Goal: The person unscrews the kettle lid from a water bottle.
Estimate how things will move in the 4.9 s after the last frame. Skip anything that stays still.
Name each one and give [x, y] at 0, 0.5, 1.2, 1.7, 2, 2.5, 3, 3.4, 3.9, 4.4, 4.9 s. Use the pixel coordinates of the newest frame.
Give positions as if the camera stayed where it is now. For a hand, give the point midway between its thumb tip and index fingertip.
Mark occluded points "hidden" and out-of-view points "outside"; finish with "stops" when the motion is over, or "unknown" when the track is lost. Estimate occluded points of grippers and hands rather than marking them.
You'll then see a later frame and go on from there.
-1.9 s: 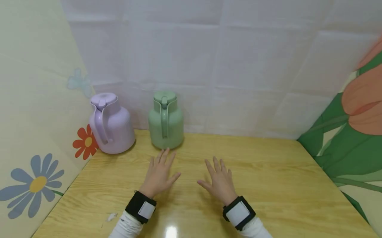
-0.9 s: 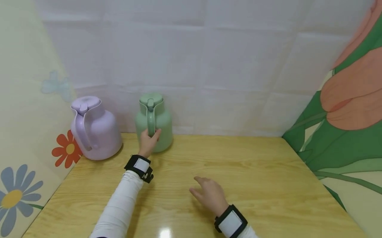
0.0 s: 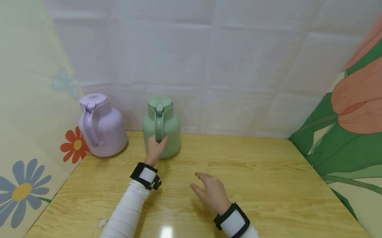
green thermos kettle: [162, 130] [165, 136] [173, 149] [182, 158] [186, 161] [189, 164] stops
green kettle lid with white stopper: [160, 102] [164, 109] [173, 119] [183, 127] [187, 130] [190, 135] stops
left hand: [174, 139] [178, 148] [189, 165] [200, 177] [205, 183] [208, 193] stops
right hand: [200, 179] [200, 177] [205, 171] [205, 143] [195, 140] [195, 147] [197, 148] [198, 148] [200, 150] [206, 149] [215, 144]

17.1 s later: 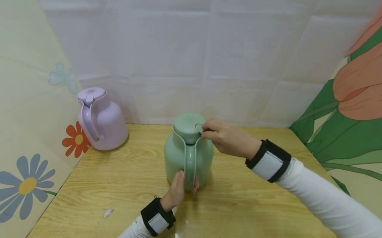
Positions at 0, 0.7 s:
right hand: [213, 136] [216, 128]

